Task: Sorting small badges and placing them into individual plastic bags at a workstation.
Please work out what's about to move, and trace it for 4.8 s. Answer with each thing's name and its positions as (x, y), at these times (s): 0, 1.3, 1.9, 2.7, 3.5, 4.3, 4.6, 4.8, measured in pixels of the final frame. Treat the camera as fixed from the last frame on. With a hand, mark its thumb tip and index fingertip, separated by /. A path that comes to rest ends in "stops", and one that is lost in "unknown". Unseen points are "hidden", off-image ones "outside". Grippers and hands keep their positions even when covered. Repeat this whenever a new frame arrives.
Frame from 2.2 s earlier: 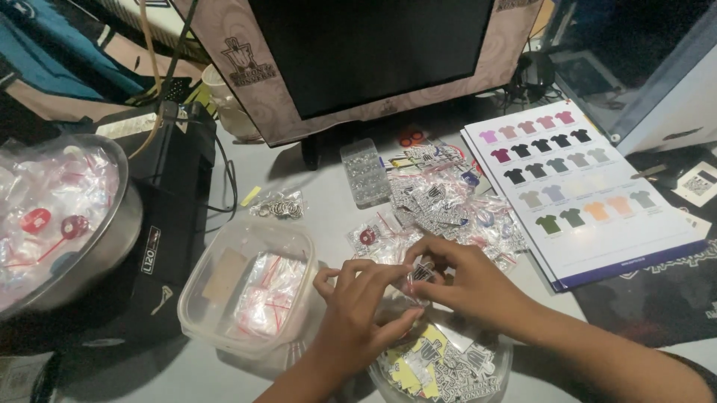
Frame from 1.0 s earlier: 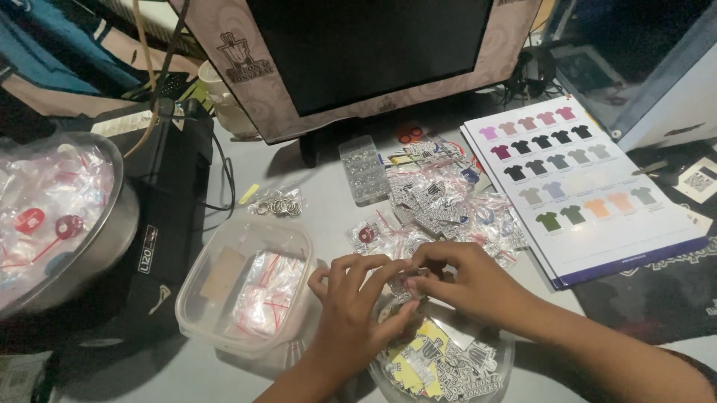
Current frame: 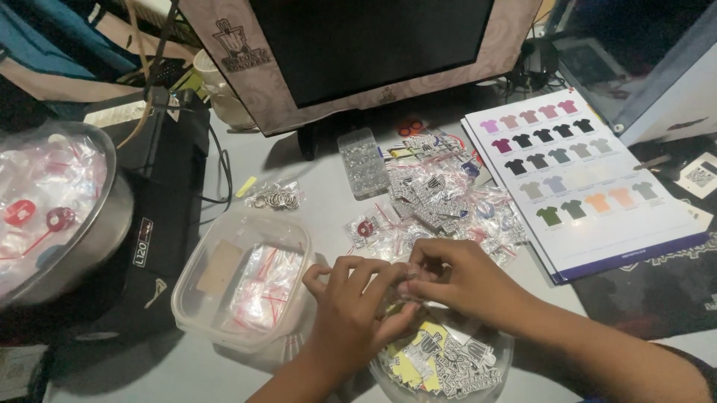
small clear zip bag with red seal: (395, 291) (399, 287) (382, 288) (387, 291) (397, 296) (407, 299) stops
black-and-white logo sticker: hidden hidden hidden (430, 268) (423, 285) (423, 290) (429, 283) (427, 283)
left hand: (417, 304)/(403, 274) (413, 290)/(397, 262) (402, 295)/(390, 261) (409, 304)/(395, 259) (419, 297)/(403, 270) (425, 301)/(407, 278) stops
right hand: (402, 292)/(414, 286) (413, 278)/(396, 261) (412, 340)/(408, 324) (421, 279)/(420, 257) (415, 292)/(427, 294) (420, 298)/(426, 298) (415, 293)/(420, 294) (411, 294)/(399, 271)

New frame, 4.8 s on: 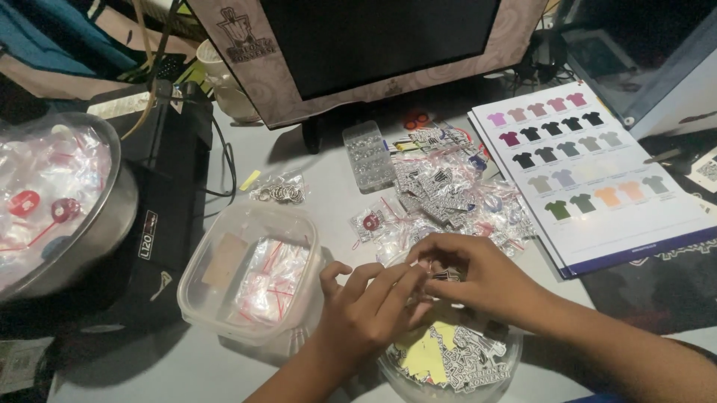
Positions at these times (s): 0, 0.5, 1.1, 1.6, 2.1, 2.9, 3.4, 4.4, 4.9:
small clear zip bag with red seal: (416, 291) (414, 288) (412, 288) (408, 291) (397, 282) (394, 277) (393, 274) stops
left hand: (431, 294)/(421, 270) (433, 293)/(416, 262) (418, 290)/(408, 259) (436, 301)/(417, 260) (415, 291)/(397, 254) (416, 289)/(394, 250) stops
right hand: (421, 287)/(408, 265) (422, 282)/(420, 280) (421, 284)/(409, 272) (419, 292)/(427, 288) (427, 282)/(421, 280) (421, 350)/(439, 341) (415, 328)/(417, 319) (440, 243)/(430, 247) (434, 255)/(415, 215)

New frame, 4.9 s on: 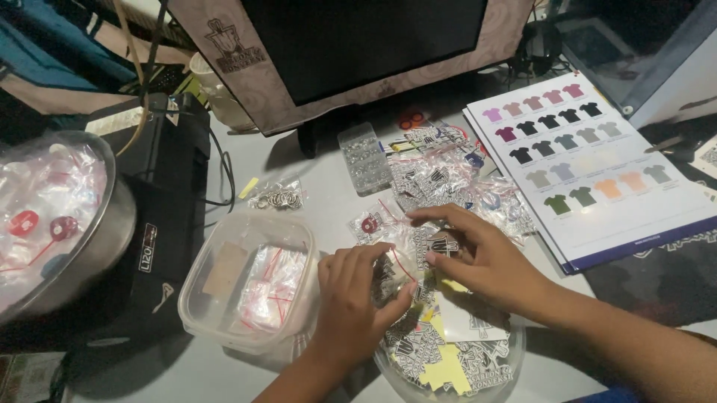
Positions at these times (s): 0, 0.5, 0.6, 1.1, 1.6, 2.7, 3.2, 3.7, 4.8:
small clear zip bag with red seal: (394, 274) (393, 276) (393, 275) (393, 275) (399, 282) (404, 286) (405, 283) (416, 283) (408, 273)
black-and-white logo sticker: (437, 245) (428, 257) (427, 257) (427, 254) (426, 267) (417, 274) (416, 272) hidden hidden
left hand: (413, 286)/(389, 253) (413, 286)/(390, 255) (413, 285)/(388, 254) (413, 284)/(388, 254) (415, 285)/(396, 256) (421, 290)/(404, 260) (421, 289)/(400, 258) (425, 296)/(415, 258) (402, 274)/(400, 261)
right hand: (428, 256)/(408, 216) (424, 262)/(424, 259) (424, 260)/(431, 260) (424, 260)/(428, 257) (424, 271)/(430, 270) (410, 280)/(428, 279) (420, 273)/(413, 275) (408, 286)/(423, 286) (425, 270)/(424, 269)

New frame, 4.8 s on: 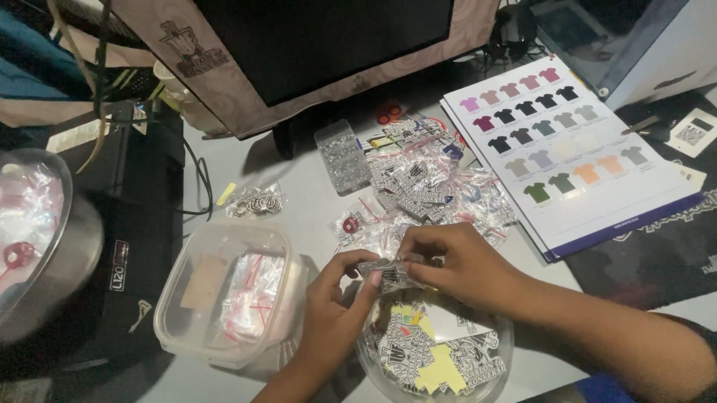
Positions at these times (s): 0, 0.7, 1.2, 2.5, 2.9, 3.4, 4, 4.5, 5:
small clear zip bag with red seal: (387, 274) (388, 284) (388, 278) (384, 269) (386, 270) (384, 266) (446, 169) hidden hidden
left hand: (379, 276)/(378, 263) (375, 275)/(375, 274) (365, 268)/(367, 261) (377, 275)/(375, 267) (381, 277)/(377, 269) (368, 270)/(372, 270) (386, 279)/(373, 248) (349, 266)/(352, 248) (245, 311)/(247, 290)
right hand: (404, 269)/(402, 269) (403, 285)/(401, 280) (397, 284)/(391, 276) (399, 268)/(400, 267) (399, 276)/(401, 272) (406, 275)/(404, 259) (448, 178)/(449, 147) (438, 200)/(438, 173) (434, 204)/(432, 182)

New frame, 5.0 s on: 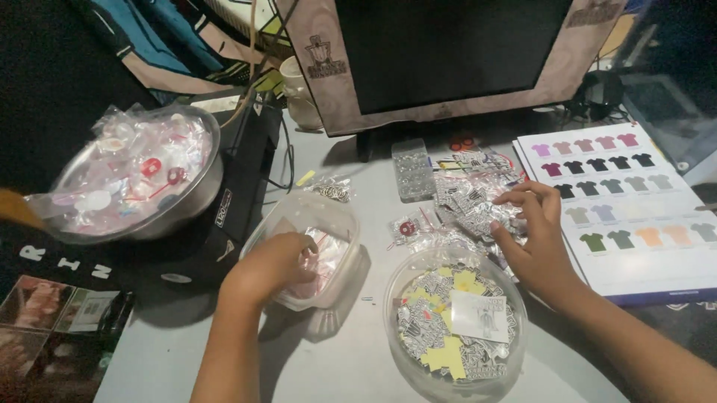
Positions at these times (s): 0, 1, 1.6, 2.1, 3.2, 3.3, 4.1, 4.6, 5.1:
small clear zip bag with red seal: hidden (319, 262) (329, 240) (435, 253) (441, 253) (438, 256) (426, 257) (419, 253) (415, 251)
left hand: (309, 271)/(313, 256) (315, 286)/(331, 271) (343, 242)/(346, 228) (423, 271)/(416, 256) (444, 267)/(449, 238) (444, 271)/(441, 240) (443, 270)/(432, 241) (437, 262)/(429, 238) (435, 260)/(431, 237)
right hand: (492, 224)/(495, 205) (493, 228)/(493, 211) (491, 229)/(490, 211) (458, 291)/(457, 268) (454, 255)/(449, 236) (450, 256)/(455, 241) (452, 250)/(446, 249) (434, 302)/(438, 294) (427, 332)/(421, 302)

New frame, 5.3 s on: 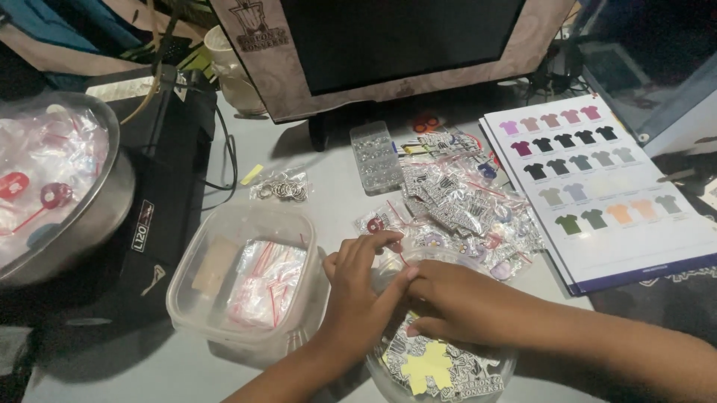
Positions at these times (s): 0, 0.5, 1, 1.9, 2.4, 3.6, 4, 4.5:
right hand: (410, 334)/(404, 304) (415, 319)/(414, 313) (407, 332)/(393, 321) (409, 350)/(395, 330) (409, 328)/(396, 326) (410, 339)/(400, 328) (412, 330)/(417, 323) (430, 253)/(429, 245)

